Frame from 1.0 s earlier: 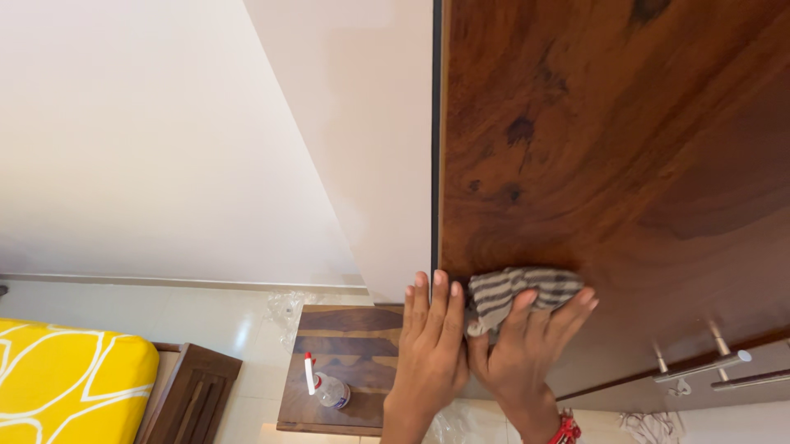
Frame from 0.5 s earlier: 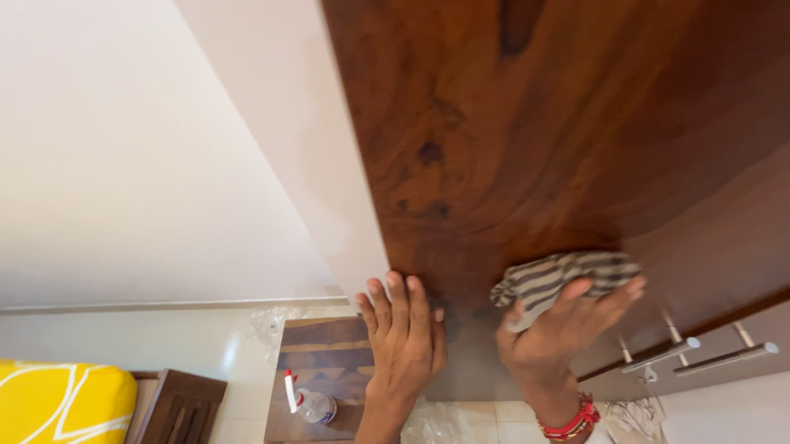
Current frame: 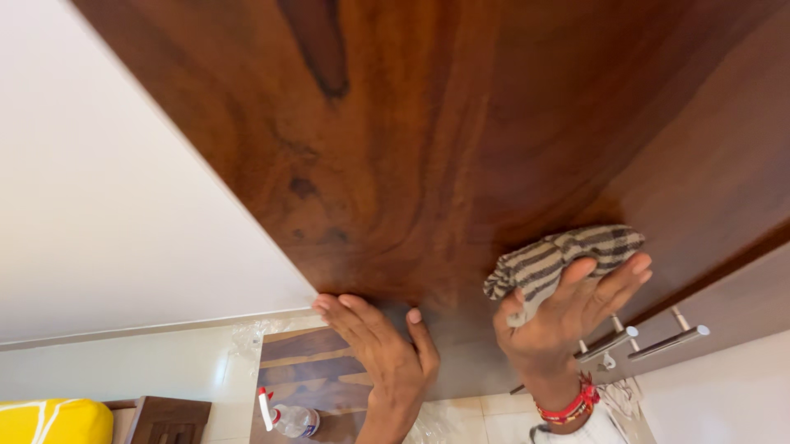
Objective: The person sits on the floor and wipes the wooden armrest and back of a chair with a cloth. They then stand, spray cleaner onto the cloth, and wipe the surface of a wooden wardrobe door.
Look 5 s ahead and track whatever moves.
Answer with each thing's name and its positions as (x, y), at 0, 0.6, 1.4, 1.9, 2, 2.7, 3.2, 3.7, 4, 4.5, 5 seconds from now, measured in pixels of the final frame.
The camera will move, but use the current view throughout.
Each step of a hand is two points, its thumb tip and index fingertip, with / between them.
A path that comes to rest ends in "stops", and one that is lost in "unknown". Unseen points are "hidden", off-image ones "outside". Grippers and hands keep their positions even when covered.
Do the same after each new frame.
striped cleaning cloth: (558, 264) (573, 285) (589, 289) (557, 268) (521, 292) (567, 269) (664, 266) (554, 269) (717, 228) (547, 263) (652, 250)
left hand: (412, 310)/(341, 295) (412, 305)/(347, 291) (441, 296)/(369, 283) (441, 299)/(370, 285) (441, 299)/(369, 283) (450, 301)/(420, 274) (479, 294)/(448, 265) (461, 287)/(437, 249) (469, 280)/(433, 244) (465, 284)/(432, 241) (467, 277)/(432, 241)
right hand: (516, 294)/(584, 274) (528, 323)/(546, 272) (573, 284)/(583, 267) (517, 304)/(547, 247) (478, 292)/(478, 281) (515, 291)/(557, 249) (633, 269)/(704, 244) (500, 274)/(493, 262) (667, 243)/(756, 202) (500, 276)/(488, 251) (616, 266)/(691, 225)

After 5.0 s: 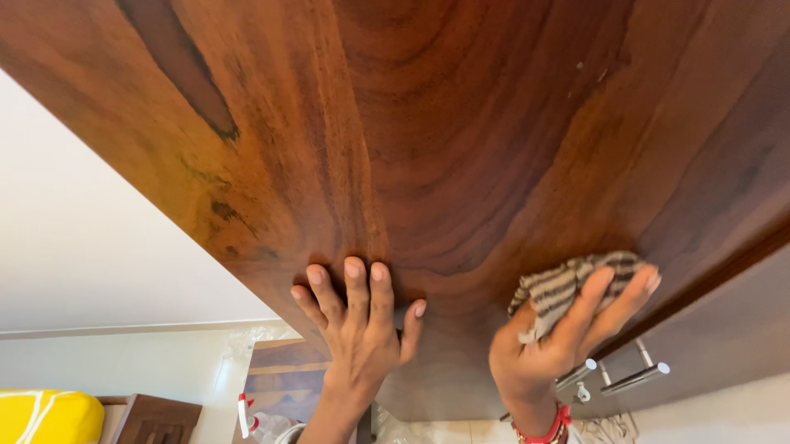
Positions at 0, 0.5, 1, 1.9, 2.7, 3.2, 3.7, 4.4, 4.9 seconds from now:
striped cleaning cloth: (573, 286) (507, 274) (576, 261) (599, 271) (580, 318) (712, 327) (735, 306) (592, 247) (592, 230)
left hand: (417, 299)/(376, 262) (416, 299)/(374, 263) (416, 298)/(374, 263) (419, 302)/(379, 270) (439, 313)/(383, 281) (462, 304)/(407, 276) (479, 304)/(423, 276) (464, 298)/(432, 262) (402, 292)/(363, 251)
right hand: (542, 300)/(607, 264) (495, 265)/(477, 258) (533, 285)/(592, 247) (566, 289)/(627, 261) (547, 319)/(586, 282) (686, 349)/(763, 316) (710, 312)/(789, 283) (540, 278)/(578, 236) (536, 248)/(600, 211)

